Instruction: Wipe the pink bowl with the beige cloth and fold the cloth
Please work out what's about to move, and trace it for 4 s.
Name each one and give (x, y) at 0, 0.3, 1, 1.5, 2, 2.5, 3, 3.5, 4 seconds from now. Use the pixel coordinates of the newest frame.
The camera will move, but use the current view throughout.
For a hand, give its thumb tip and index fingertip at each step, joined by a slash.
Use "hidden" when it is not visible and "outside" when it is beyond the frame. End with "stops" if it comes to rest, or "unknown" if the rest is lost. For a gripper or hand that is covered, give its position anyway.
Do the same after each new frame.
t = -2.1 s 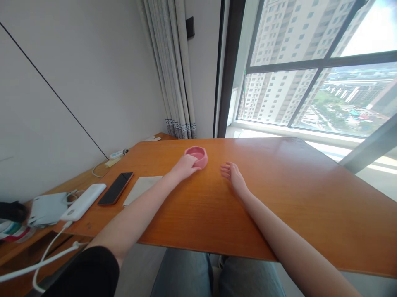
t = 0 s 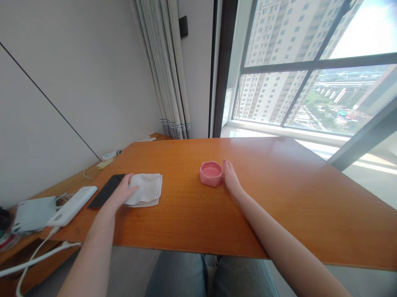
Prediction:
pink faceted bowl: (211, 173) (211, 173) (211, 173) (206, 169) (203, 166) (200, 160) stops
beige cloth: (150, 187) (179, 165) (240, 151) (213, 169) (207, 170) stops
right hand: (225, 162)/(223, 159) (222, 162)/(216, 156) (231, 158)/(228, 150) (206, 183)/(205, 174) (201, 179)/(199, 174) (203, 175)/(201, 173) stops

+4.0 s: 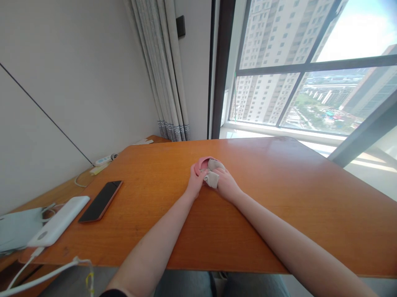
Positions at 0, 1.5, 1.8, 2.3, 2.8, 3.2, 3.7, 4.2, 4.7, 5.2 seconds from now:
left hand: (207, 170)/(201, 164) (201, 168)/(198, 163) (202, 168)/(190, 159) (209, 171)/(192, 159) (202, 166)/(195, 161) (207, 168)/(201, 163) (204, 168)/(194, 160) (202, 167)/(194, 159) (202, 168)/(198, 161) (203, 168)/(199, 161)

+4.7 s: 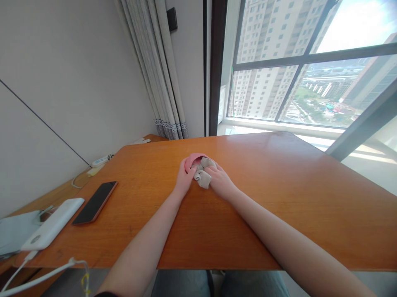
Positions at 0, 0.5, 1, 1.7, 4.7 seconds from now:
pink faceted bowl: (195, 161) (196, 160) (197, 160) (196, 160) (207, 175)
left hand: (196, 166)/(192, 159) (197, 166)/(193, 159) (197, 166)/(190, 160) (198, 166)/(193, 160) (199, 164)/(209, 164)
right hand: (205, 176)/(202, 181) (204, 177)/(200, 177) (204, 177)/(197, 173) (206, 176)/(203, 178) unknown

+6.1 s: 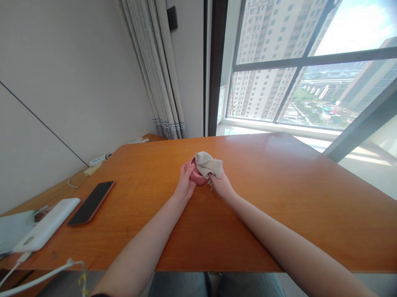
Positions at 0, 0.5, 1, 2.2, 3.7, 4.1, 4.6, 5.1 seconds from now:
pink faceted bowl: (198, 173) (207, 182) (204, 173) (208, 181) (204, 173) (203, 176) (207, 169) (202, 168)
beige cloth: (208, 165) (212, 168) (216, 165) (213, 167) (229, 156) (214, 160) (221, 160) (217, 161)
left hand: (194, 164)/(194, 160) (202, 168)/(207, 167) (197, 164)/(204, 160) (200, 166)/(208, 167) (195, 166)/(201, 165) (195, 166)/(203, 165) (195, 163)/(206, 162) (194, 163)/(199, 158)
right hand: (209, 171)/(207, 161) (217, 171)/(211, 167) (217, 169)/(213, 164) (218, 169)/(212, 169) (232, 157)/(224, 157) (216, 161)/(211, 159) (217, 162)/(215, 156) (216, 164)/(214, 157)

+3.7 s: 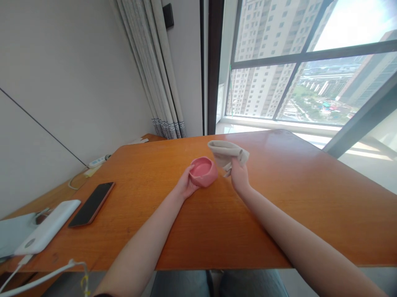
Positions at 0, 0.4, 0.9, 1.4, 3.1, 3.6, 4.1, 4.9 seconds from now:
beige cloth: (228, 154) (213, 159) (221, 158) (217, 159) (223, 157) (223, 158) (217, 160) (221, 158)
right hand: (231, 155)/(224, 155) (216, 159)/(210, 158) (216, 160)/(215, 155) (216, 162)/(214, 156) (219, 160)/(216, 155) (217, 162)/(217, 155) (214, 166)/(211, 162) (220, 162)/(217, 156)

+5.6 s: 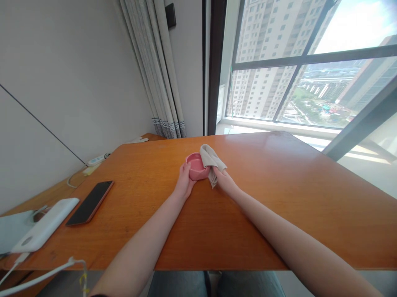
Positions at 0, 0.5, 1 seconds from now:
beige cloth: (212, 161) (208, 183) (207, 186)
left hand: (191, 163)/(191, 161) (181, 160)/(185, 157) (192, 163)/(193, 161)
right hand: (211, 165)/(208, 159) (211, 169)/(214, 177) (212, 176)/(215, 166)

